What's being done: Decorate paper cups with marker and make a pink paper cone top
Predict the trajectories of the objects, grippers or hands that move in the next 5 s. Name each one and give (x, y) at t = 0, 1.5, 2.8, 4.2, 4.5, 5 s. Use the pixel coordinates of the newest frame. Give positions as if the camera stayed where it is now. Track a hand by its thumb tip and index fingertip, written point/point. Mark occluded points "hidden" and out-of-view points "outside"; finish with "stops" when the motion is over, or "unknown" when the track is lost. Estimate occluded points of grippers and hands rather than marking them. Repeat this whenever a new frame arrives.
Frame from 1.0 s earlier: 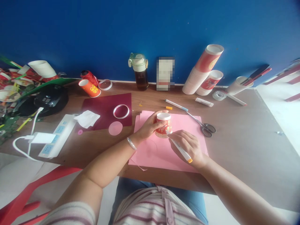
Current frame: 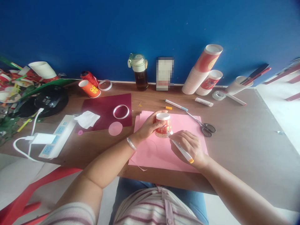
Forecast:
left hand: (165, 121)/(167, 113) (160, 117)/(164, 107) (164, 119)/(166, 114) (165, 121)/(166, 114) stops
right hand: (174, 139)/(169, 139) (172, 143)/(167, 139) (173, 141)/(169, 138) (173, 140)/(167, 137) (173, 141)/(167, 136) (172, 140)/(164, 135)

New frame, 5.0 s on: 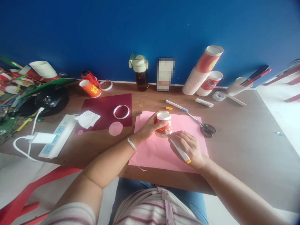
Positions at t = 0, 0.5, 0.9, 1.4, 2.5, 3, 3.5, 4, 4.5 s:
white marker with orange end: (180, 150) (181, 151) (182, 151) (182, 151) (178, 143) (184, 131) (182, 130) (186, 130) (185, 129)
left hand: (166, 122)/(167, 114) (166, 122)/(167, 114) (166, 122)/(167, 114) (166, 122)/(167, 113) (160, 117)/(165, 109) (168, 126)/(164, 110) (163, 122)/(169, 113) (159, 120)/(164, 113) (158, 119)/(165, 114)
right hand: (173, 140)/(165, 135) (173, 141)/(166, 138) (174, 140)/(169, 139) (174, 140)/(169, 139) (175, 140)/(167, 136) (174, 133)/(176, 121) (171, 134)/(174, 121) (176, 132)/(177, 122) (177, 130)/(176, 122)

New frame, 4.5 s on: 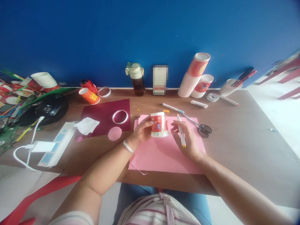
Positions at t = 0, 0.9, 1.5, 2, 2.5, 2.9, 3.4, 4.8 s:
red patterned paper cup with cut rim: (159, 124) (157, 124) (166, 131) stops
white marker with orange end: (181, 131) (177, 133) (196, 127) (187, 119) (184, 118) (179, 110) (177, 110) (168, 109)
left hand: (155, 122)/(162, 117) (158, 124)/(158, 114) (166, 143)/(168, 121) (165, 111)/(167, 113) (167, 111)/(167, 114) (163, 109)/(165, 109) (164, 108)/(164, 109) (150, 126)/(150, 116)
right hand: (174, 132)/(173, 124) (170, 134)/(168, 128) (188, 120)/(181, 116) (184, 117)/(181, 115) (183, 118)/(179, 117) (183, 111)/(180, 109) (181, 111)/(177, 110) (174, 125)/(171, 117)

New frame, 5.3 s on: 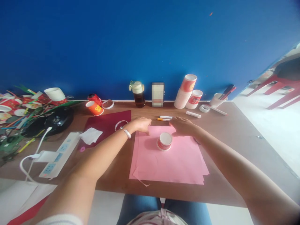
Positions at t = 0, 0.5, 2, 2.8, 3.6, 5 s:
white glue tube: (194, 114) (194, 114) (194, 114) (189, 114) (172, 114) (172, 117)
left hand: (149, 135)/(148, 128) (148, 135)/(149, 129) (148, 126)/(154, 120) (148, 128)/(154, 121) (165, 116)/(166, 110) (168, 122)/(166, 118)
right hand: (172, 135)/(170, 127) (172, 136)/(170, 127) (168, 125)/(164, 123) (192, 116)/(188, 112) (175, 112)/(172, 113) (180, 116)/(177, 117)

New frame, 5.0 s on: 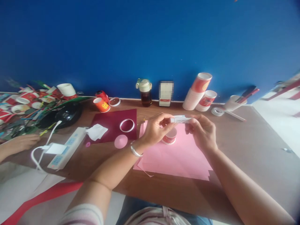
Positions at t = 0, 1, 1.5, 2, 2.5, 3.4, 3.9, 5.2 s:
white glue tube: (180, 119) (180, 120) (180, 122) (180, 122) (198, 114) (184, 126) (186, 129) (185, 133)
left hand: (176, 124)/(174, 120) (175, 125)/(173, 122) (175, 126)/(175, 123) (175, 126)/(174, 122) (174, 140)/(167, 115) (174, 144)/(171, 135) (174, 143)/(171, 135) (173, 141)/(168, 131)
right hand: (190, 118)/(187, 120) (190, 121)/(183, 121) (191, 119)/(186, 129) (188, 120)/(186, 129) (201, 112)/(196, 112) (178, 127)/(180, 129) (179, 130)/(182, 130) (179, 133)/(182, 132)

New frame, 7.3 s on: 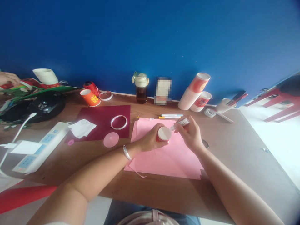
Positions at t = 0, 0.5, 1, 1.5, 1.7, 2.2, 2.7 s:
white glue tube: (182, 123) (177, 120) (171, 117) (169, 118) (167, 118) (164, 120) (165, 121)
left hand: (169, 144)/(166, 130) (169, 144)/(166, 130) (169, 143)/(167, 133) (169, 142)/(169, 133) (169, 143)/(171, 130) (169, 142)/(172, 133) (168, 143)/(169, 136)
right hand: (174, 123)/(178, 124) (168, 121)/(175, 122) (164, 121)/(172, 121) (163, 121)/(169, 122) (160, 121)/(166, 121) (159, 124)/(162, 121) (159, 125)/(162, 123)

